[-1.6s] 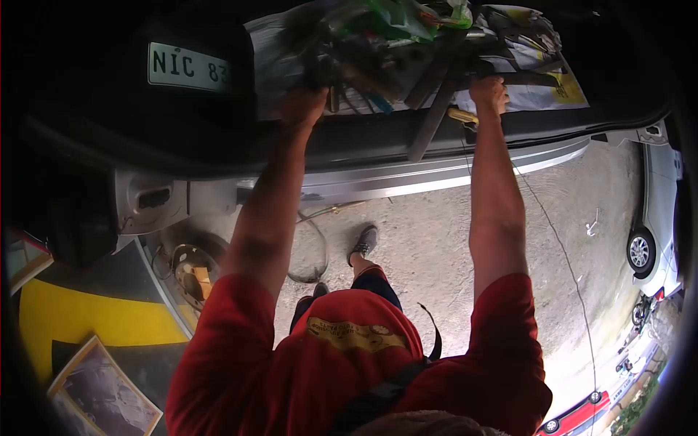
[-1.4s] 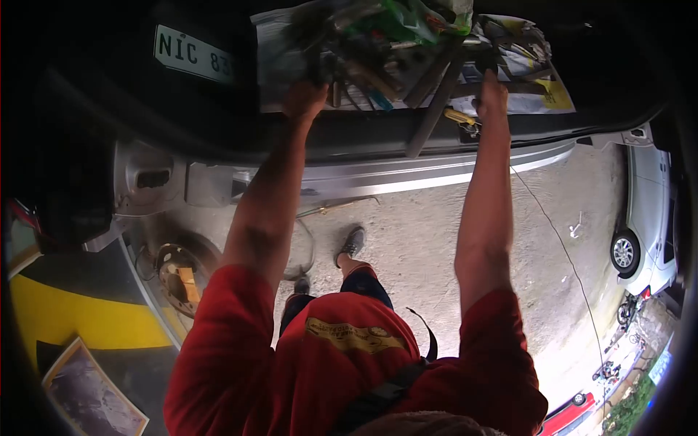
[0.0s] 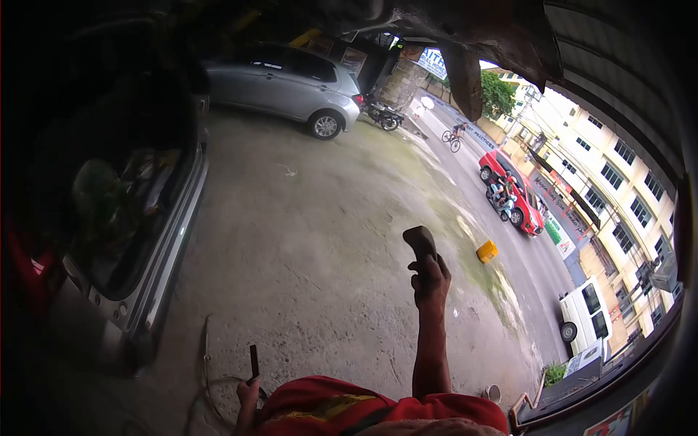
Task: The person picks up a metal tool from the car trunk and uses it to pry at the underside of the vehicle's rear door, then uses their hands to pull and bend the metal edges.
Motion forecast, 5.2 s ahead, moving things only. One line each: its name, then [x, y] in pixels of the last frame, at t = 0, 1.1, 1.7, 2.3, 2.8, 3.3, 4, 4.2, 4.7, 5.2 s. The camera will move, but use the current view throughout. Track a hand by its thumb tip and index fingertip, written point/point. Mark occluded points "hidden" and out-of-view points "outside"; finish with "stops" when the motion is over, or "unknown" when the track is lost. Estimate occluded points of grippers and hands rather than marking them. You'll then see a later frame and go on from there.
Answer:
bent flat metal bar: [254, 363] [258, 359] [288, 288] [344, 251] [374, 186] [422, 41] [449, 36] [384, 55] [400, 43] [447, 27]
dark metal dolly block: [420, 242] [503, 92] [507, 51] [492, 52] hidden hidden hidden hidden hidden hidden
left hand: [256, 379]/[249, 383] [268, 377]/[262, 382] [282, 313]/[279, 320] [336, 275]/[332, 279] [362, 217]/[359, 218] [429, 94]/[422, 91] [458, 73]/[445, 70] [429, 77]/[425, 80] [443, 78]/[430, 74] [459, 74]/[443, 67]
right hand: [431, 255]/[423, 249] [512, 90]/[505, 73] [505, 30]/[519, 12] [536, 58]/[531, 20] unknown

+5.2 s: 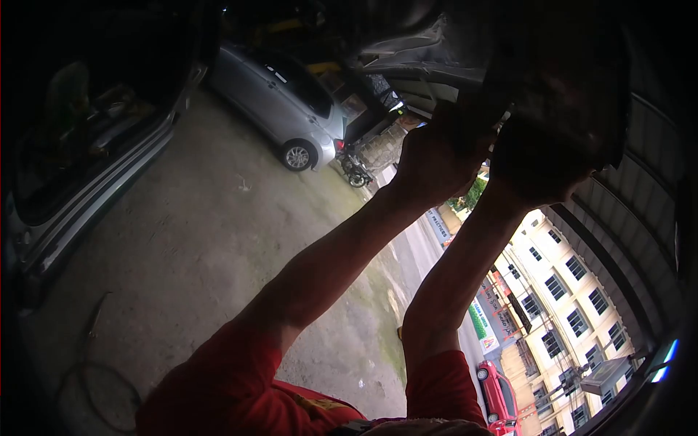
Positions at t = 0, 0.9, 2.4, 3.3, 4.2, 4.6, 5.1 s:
bent flat metal bar: [502, 65] [363, 65] [465, 59] [462, 53] [431, 42] [432, 46] [477, 59]
left hand: [488, 138]/[467, 120] [455, 128]/[440, 128] [451, 149]/[428, 133] [456, 126]/[440, 115] [468, 115]/[443, 93] [463, 115]/[446, 103] [472, 135]/[452, 122]

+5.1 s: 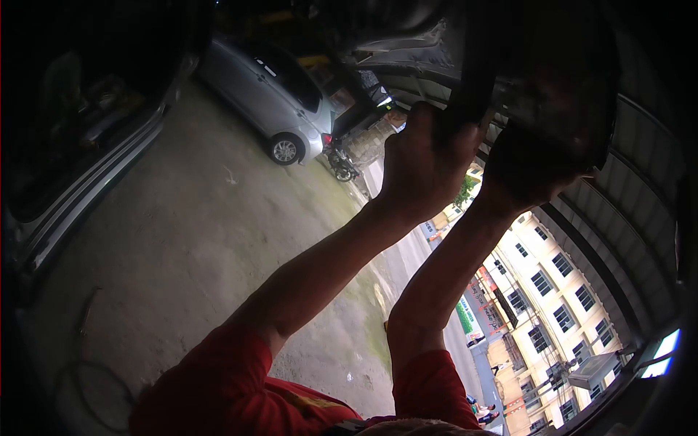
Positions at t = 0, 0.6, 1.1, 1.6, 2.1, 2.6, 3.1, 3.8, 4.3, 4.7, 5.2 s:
bent flat metal bar: [477, 63] [460, 40] [425, 27] [412, 34] [417, 65] [444, 74] [423, 68] [474, 56] [468, 57] [414, 47] [488, 59]
dark metal dolly block: [531, 145] [534, 145] [533, 140] [527, 131] [527, 134] [517, 133] [528, 143] stops
left hand: [469, 130]/[450, 118] [470, 104]/[449, 100] [425, 90]/[417, 90] [412, 101]/[394, 98] [393, 142]/[375, 133] [416, 141]/[405, 130] [414, 140]/[398, 132] [467, 134]/[454, 115] [476, 120]/[455, 114] [439, 103]/[428, 119] [488, 118]/[464, 111]
right hand: [523, 95]/[570, 91] [523, 100]/[576, 97] [524, 107]/[567, 106] [579, 144]/[585, 105] [534, 124]/[556, 114] [524, 141]/[517, 122] [519, 142]/[506, 142] [524, 136]/[532, 114] [519, 136]/[525, 115] [525, 142]/[525, 118] [528, 140]/[528, 119]

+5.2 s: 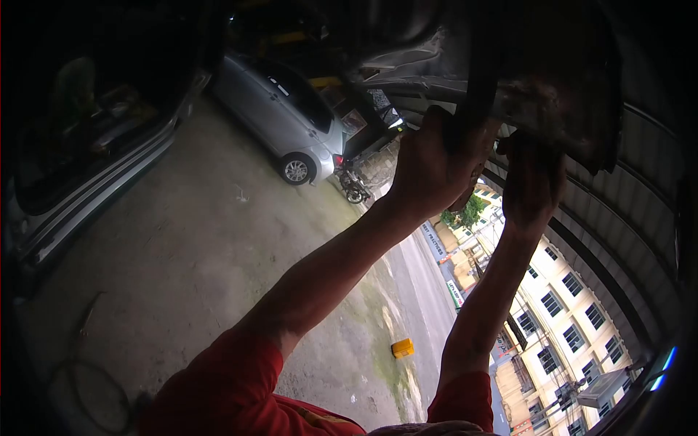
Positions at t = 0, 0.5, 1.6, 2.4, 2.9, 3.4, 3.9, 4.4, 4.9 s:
bent flat metal bar: [483, 63] [432, 37] [442, 54] [394, 40] [373, 40] [484, 57] [432, 43] [480, 58] [392, 49]
dark metal dolly block: [531, 148] [529, 147] [531, 150] [517, 144] [522, 139] [523, 148] [520, 146] stops
left hand: [486, 125]/[462, 121] [447, 102]/[434, 100] [436, 132]/[425, 118] [394, 115]/[375, 106] [373, 105]/[360, 106] [466, 123]/[443, 102] [459, 114]/[428, 86] [466, 123]/[441, 114] [458, 129]/[432, 121]
right hand: [531, 150]/[531, 127] [532, 153]/[528, 125] [529, 155]/[533, 132] [523, 144]/[519, 117] [516, 148]/[516, 129] [514, 130]/[550, 111] [513, 111]/[537, 99] [498, 115]/[531, 103] [499, 117]/[531, 107]

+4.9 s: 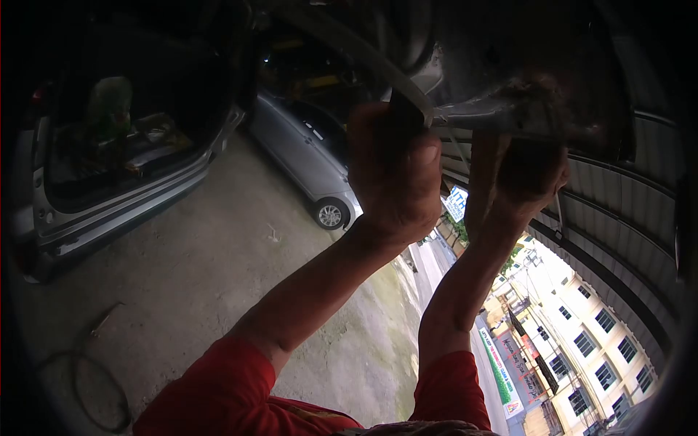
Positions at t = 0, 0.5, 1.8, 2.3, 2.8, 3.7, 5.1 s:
bent flat metal bar: [376, 60] [474, 72] [452, 67] [438, 51] [387, 44] [415, 43] [283, 99]
left hand: [453, 132]/[430, 133] [468, 144]/[448, 146] [460, 147]/[439, 133] [453, 125]/[432, 123] [407, 110]/[395, 107] [417, 123]/[407, 113] [289, 160]/[291, 167]
right hand: [508, 128]/[541, 114] [504, 139]/[544, 126] [561, 138]/[559, 102] [578, 132]/[558, 90] [550, 118]/[572, 99] [516, 103]/[546, 90] [528, 134]/[541, 119]

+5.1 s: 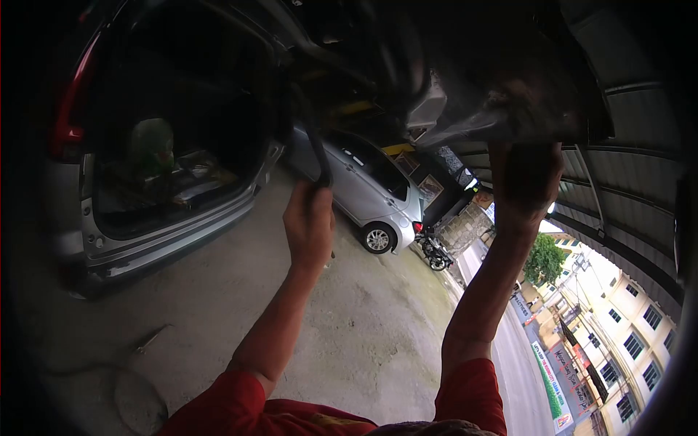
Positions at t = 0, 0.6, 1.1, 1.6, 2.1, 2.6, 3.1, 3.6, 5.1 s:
bent flat metal bar: [314, 140] [266, 175] [302, 193] [336, 198] [342, 208] [389, 100] [381, 100] [442, 86] [405, 86]
left hand: [324, 189]/[327, 195] [263, 228]/[260, 231] [294, 246]/[288, 246] [322, 259]/[316, 259] [328, 266]/[324, 264] [403, 166]/[398, 163] [431, 158]/[428, 158] [455, 153]/[441, 152] [414, 157]/[411, 144]
right hand: [520, 137]/[532, 120] [552, 144]/[539, 125] [524, 129]/[542, 118] [502, 130]/[529, 105] [504, 121]/[527, 97] [564, 127]/[554, 96] [564, 126]/[547, 94] [568, 129]/[551, 90] [548, 117]/[544, 88]

